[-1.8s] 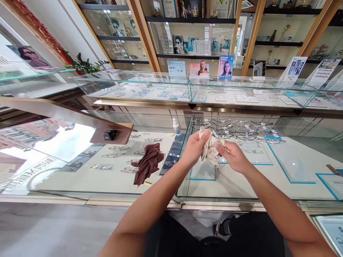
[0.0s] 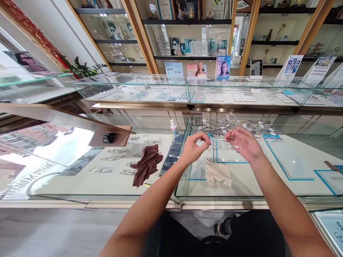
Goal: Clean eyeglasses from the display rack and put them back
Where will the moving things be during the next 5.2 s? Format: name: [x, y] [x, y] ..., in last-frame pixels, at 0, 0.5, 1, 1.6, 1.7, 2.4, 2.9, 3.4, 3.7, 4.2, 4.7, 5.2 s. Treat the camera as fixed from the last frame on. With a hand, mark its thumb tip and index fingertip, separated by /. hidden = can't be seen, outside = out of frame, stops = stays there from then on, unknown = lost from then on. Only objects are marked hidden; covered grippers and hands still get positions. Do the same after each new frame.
thin rose-gold eyeglasses: [234, 137] [231, 146] [220, 142] [216, 84] [216, 90] [221, 86] [223, 87] [224, 89] [223, 88] [224, 89] [224, 90] [218, 90]
left hand: [209, 142]/[208, 144] [211, 138]/[206, 132] [221, 150]/[214, 134] [210, 90]/[183, 69] [208, 92]/[184, 74] [205, 98]/[187, 78] [183, 83]/[182, 94] [185, 87]/[186, 95] [185, 92]/[187, 96] [184, 94]/[187, 98] [190, 94]/[189, 99] [184, 88]/[184, 96]
right hand: [233, 132]/[234, 136] [225, 142]/[227, 145] [227, 144]/[225, 148] [228, 98]/[241, 70] [230, 98]/[242, 74] [235, 96]/[241, 74] [239, 94]/[245, 73] [240, 93]/[243, 75] [240, 93]/[243, 75] [241, 93]/[244, 75] [238, 95]/[242, 75] [233, 98]/[235, 77]

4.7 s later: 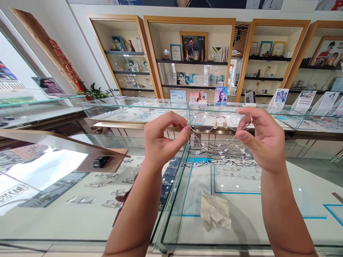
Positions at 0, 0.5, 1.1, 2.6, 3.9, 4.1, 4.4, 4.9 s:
thin rose-gold eyeglasses: [220, 124] [215, 124] [213, 121] [214, 121] [217, 118] [215, 119] stops
left hand: [189, 126]/[188, 131] [184, 121]/[183, 128] [187, 119]/[185, 121] [176, 127]/[176, 132] [202, 129]/[187, 111] [204, 127]/[187, 111] [203, 126]/[188, 115] [204, 126]/[187, 115]
right hand: [233, 131]/[236, 113] [228, 132]/[230, 113] [225, 131]/[230, 112] [226, 130]/[230, 113] [228, 127]/[230, 109] [226, 128]/[229, 110] [225, 128]/[228, 110] [225, 125]/[230, 107]

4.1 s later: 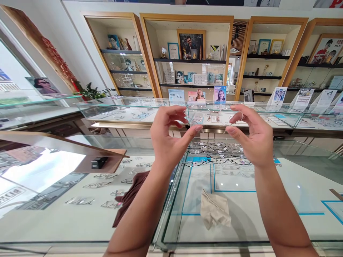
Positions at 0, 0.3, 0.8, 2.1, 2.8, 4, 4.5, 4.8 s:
thin rose-gold eyeglasses: [213, 118] [212, 119] [212, 118] [211, 115] [213, 119] [213, 119] [216, 137] [215, 139]
left hand: [202, 126]/[185, 110] [202, 125]/[186, 114] [202, 125]/[185, 114] [202, 125]/[183, 109] [204, 125]/[184, 110] [194, 118]/[190, 111] [205, 124]/[209, 130] [206, 124]/[210, 132]
right hand: [224, 126]/[227, 108] [223, 127]/[226, 108] [224, 124]/[228, 105] [240, 110]/[228, 109] [239, 111]/[230, 116] [241, 116]/[228, 112] [209, 137]/[205, 125] [211, 134]/[207, 131]

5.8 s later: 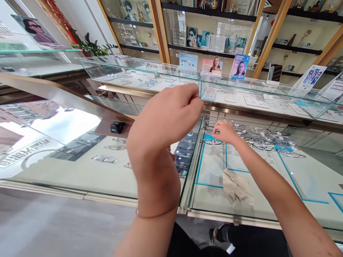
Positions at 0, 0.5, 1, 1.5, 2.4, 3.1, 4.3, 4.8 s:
dark-framed eyeglasses: hidden hidden hidden [223, 127] [234, 140] [230, 143] [222, 154] [222, 148]
left hand: [192, 104]/[188, 108] [192, 101]/[192, 104] [192, 99]/[188, 102] [197, 99]/[196, 102] [217, 144]/[212, 142] [219, 147]/[215, 143] [230, 148]/[219, 148] [220, 135]/[210, 137]
right hand: [213, 135]/[214, 136] [212, 136]/[213, 138] [216, 129]/[216, 135] [227, 127]/[223, 131] [239, 137]/[229, 139] [235, 142]/[226, 143] [227, 153]/[222, 153] [228, 154]/[227, 157]

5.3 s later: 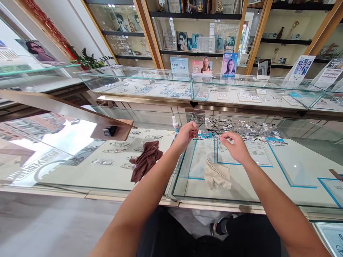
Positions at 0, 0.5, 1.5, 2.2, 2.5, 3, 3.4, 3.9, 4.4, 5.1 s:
dark-framed eyeglasses: [211, 133] [216, 130] [216, 135] [220, 129] [221, 129] [231, 123] [245, 121] [242, 122] [226, 129] [216, 147]
small white spray bottle: [175, 124] [175, 124] [175, 124] [175, 124] [175, 124] [175, 124] [175, 124] [175, 122] [196, 132] [203, 140]
left hand: [197, 129]/[193, 130] [205, 139]/[201, 139] [218, 140]/[211, 142] [209, 132]/[206, 134] [207, 131]/[204, 132] [201, 128]/[198, 129] [170, 115]/[168, 118] [182, 123]/[179, 122] [186, 112]/[197, 137] [205, 127]/[203, 147]
right hand: [220, 138]/[221, 141] [224, 132]/[224, 136] [221, 135]/[221, 139] [226, 131]/[227, 133] [222, 134]/[223, 133] [229, 130]/[229, 129] [240, 125]/[240, 125] [236, 126]/[236, 129] [225, 133]/[225, 136] [215, 142]/[216, 146]

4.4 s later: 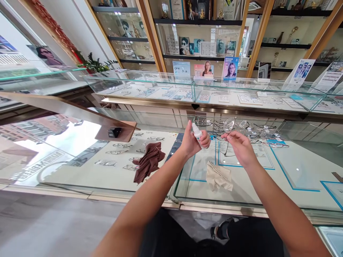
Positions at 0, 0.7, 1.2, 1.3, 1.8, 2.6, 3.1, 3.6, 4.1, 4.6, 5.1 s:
beige cleaning cloth: [219, 176] [219, 176] [219, 176] [219, 176] [219, 176] [219, 180] [219, 177] [219, 177] [219, 178] [219, 176] [220, 157]
dark-framed eyeglasses: [227, 131] [217, 148] [225, 135] [225, 134] [228, 135] [232, 130] stops
small white spray bottle: [198, 133] [205, 141] [210, 146] [205, 140] [178, 127] stops
left hand: [188, 115]/[198, 139] [207, 129]/[204, 149] [215, 139]/[207, 154] [207, 130]/[207, 146] [182, 129]/[181, 126] [214, 171]/[219, 169] [218, 162]/[221, 162] [226, 163]/[225, 163] [226, 165]/[226, 165] [227, 159]/[225, 160] [221, 142]/[216, 139]
right hand: [226, 135]/[227, 138] [217, 144]/[217, 148] [223, 137]/[224, 141] [224, 137]/[225, 140] [226, 135]/[227, 137] [231, 131]/[231, 134] stops

